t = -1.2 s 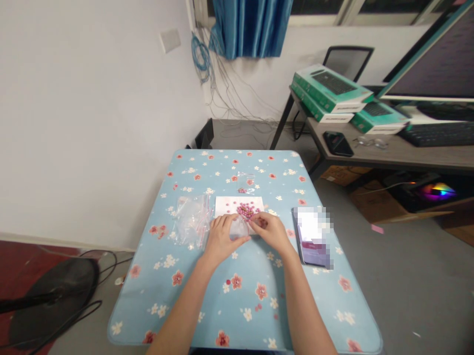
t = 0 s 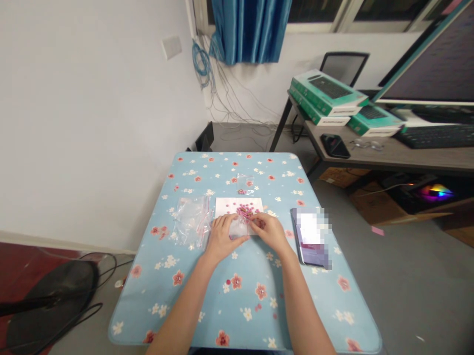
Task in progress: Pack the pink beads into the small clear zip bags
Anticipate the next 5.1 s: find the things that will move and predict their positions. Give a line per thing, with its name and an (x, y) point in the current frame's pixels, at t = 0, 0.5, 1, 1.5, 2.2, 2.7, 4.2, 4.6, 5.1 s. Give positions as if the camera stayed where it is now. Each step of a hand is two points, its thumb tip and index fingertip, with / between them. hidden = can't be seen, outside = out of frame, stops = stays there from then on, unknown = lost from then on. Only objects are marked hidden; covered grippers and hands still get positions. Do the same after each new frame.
small clear zip bag: (238, 228) (238, 228) (238, 228) (238, 228) (239, 228) (239, 228) (231, 223) (219, 226) (225, 228)
left hand: (246, 237)/(239, 217) (246, 237)/(239, 217) (246, 237)/(239, 218) (247, 237)/(239, 217) (247, 237)/(238, 217) (247, 237)/(239, 217) (236, 227)/(234, 212) (209, 211)/(231, 209) (224, 217)/(237, 213)
right hand: (252, 222)/(249, 221) (250, 222)/(248, 221) (250, 222)/(248, 221) (249, 221)/(248, 221) (250, 220)/(248, 220) (249, 223)/(246, 220) (255, 215)/(252, 211) stops

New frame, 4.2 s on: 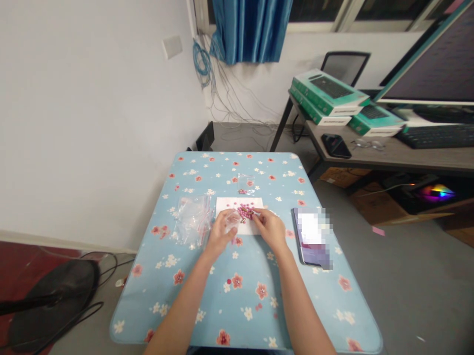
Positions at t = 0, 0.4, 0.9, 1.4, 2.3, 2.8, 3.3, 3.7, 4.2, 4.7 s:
small clear zip bag: (232, 223) (220, 225) (226, 228) (232, 225) (236, 225) (238, 227) (243, 231) stops
left hand: (237, 227)/(234, 212) (210, 211)/(231, 209) (225, 217)/(237, 212) (236, 226)/(239, 214) (245, 231)/(233, 214) (250, 235)/(236, 213) (235, 219)/(234, 223) stops
right hand: (255, 215)/(252, 211) (256, 215)/(252, 212) (253, 214)/(251, 213) (252, 213)/(251, 213) (246, 221)/(244, 222) (247, 225)/(246, 228) (254, 219)/(252, 218) (254, 220)/(253, 217) (255, 219)/(254, 216) (251, 222)/(249, 214)

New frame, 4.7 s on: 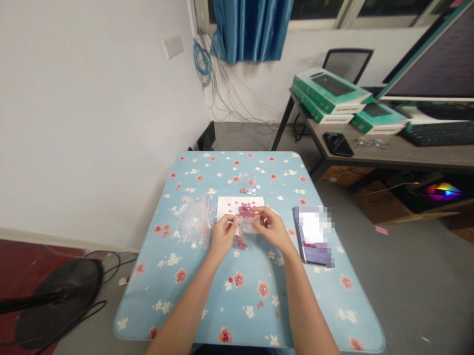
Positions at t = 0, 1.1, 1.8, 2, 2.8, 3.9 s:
small clear zip bag: (244, 232) (244, 236) (244, 234) (244, 230) (250, 183) (248, 184)
left hand: (238, 220)/(237, 224) (245, 225)/(242, 226) (242, 221)/(242, 226) (237, 218)/(242, 224) (247, 229)/(247, 226) (215, 226)/(216, 215)
right hand: (252, 221)/(250, 213) (246, 222)/(245, 213) (248, 225)/(246, 211) (247, 231)/(245, 210) (253, 182)/(257, 174) (268, 205)/(267, 204)

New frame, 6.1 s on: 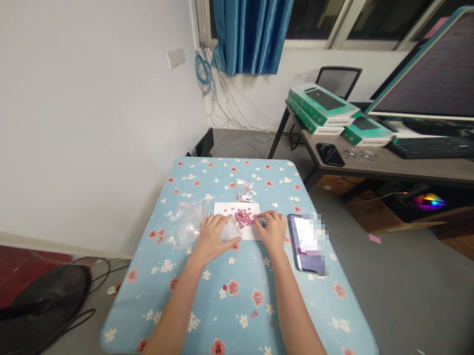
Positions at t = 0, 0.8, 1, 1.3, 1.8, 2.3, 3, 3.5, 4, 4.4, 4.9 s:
right hand: (258, 219)/(257, 218) (244, 225)/(244, 227) (244, 225)/(243, 226) (259, 217)/(255, 213) (258, 218)/(256, 216) (254, 218)/(252, 218) (256, 218)/(252, 213) (256, 218)/(254, 217) (249, 223)/(247, 223) (243, 226)/(241, 223) (258, 221)/(256, 219)

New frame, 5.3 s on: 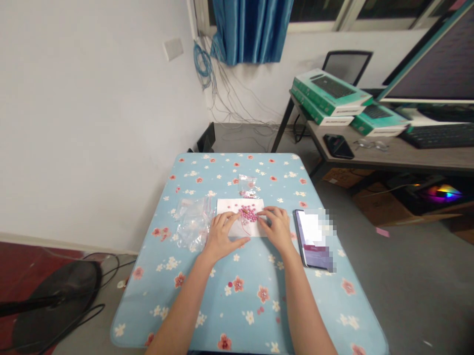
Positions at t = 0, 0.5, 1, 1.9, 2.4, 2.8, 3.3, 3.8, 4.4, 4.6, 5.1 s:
left hand: (246, 239)/(241, 215) (245, 238)/(241, 214) (246, 237)/(241, 215) (245, 237)/(240, 215) (245, 236)/(240, 215) (245, 236)/(241, 215) (244, 236)/(240, 215) (245, 236)/(240, 214) (243, 234)/(239, 213) (243, 234)/(239, 212) (240, 229)/(235, 213)
right hand: (260, 218)/(257, 215) (259, 217)/(257, 216) (247, 224)/(245, 224) (258, 220)/(256, 218) (256, 219)/(256, 219) (246, 225)/(245, 225) (250, 214)/(250, 211) (247, 212)/(246, 211) (248, 222)/(248, 225) (245, 225)/(245, 227) (247, 225)/(246, 222)

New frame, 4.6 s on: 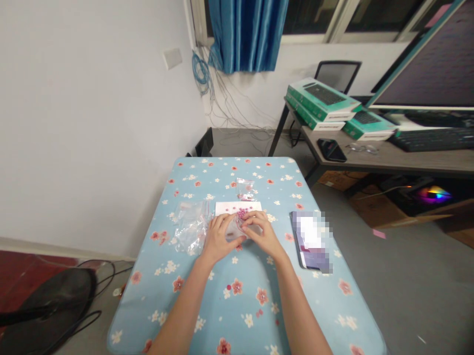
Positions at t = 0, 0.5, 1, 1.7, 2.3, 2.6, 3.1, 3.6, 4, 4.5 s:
small clear zip bag: (236, 229) (235, 228) (238, 235) (239, 243) (239, 247) (240, 246) (245, 240) (240, 220) (248, 190) (247, 190)
left hand: (241, 236)/(237, 215) (238, 231)/(233, 216) (232, 224)/(231, 229) (238, 230)/(237, 239) (241, 233)/(239, 243) (242, 232)/(241, 244) (237, 227)/(241, 237) (224, 219)/(232, 223) (242, 235)/(242, 238) (244, 237)/(243, 240)
right hand: (243, 227)/(243, 229) (245, 228)/(244, 224) (248, 225)/(250, 220) (243, 231)/(243, 224) (242, 234)/(241, 226) (243, 232)/(243, 225) (250, 228)/(252, 220) (248, 222)/(251, 206) (257, 188)/(264, 180) (263, 205)/(264, 201)

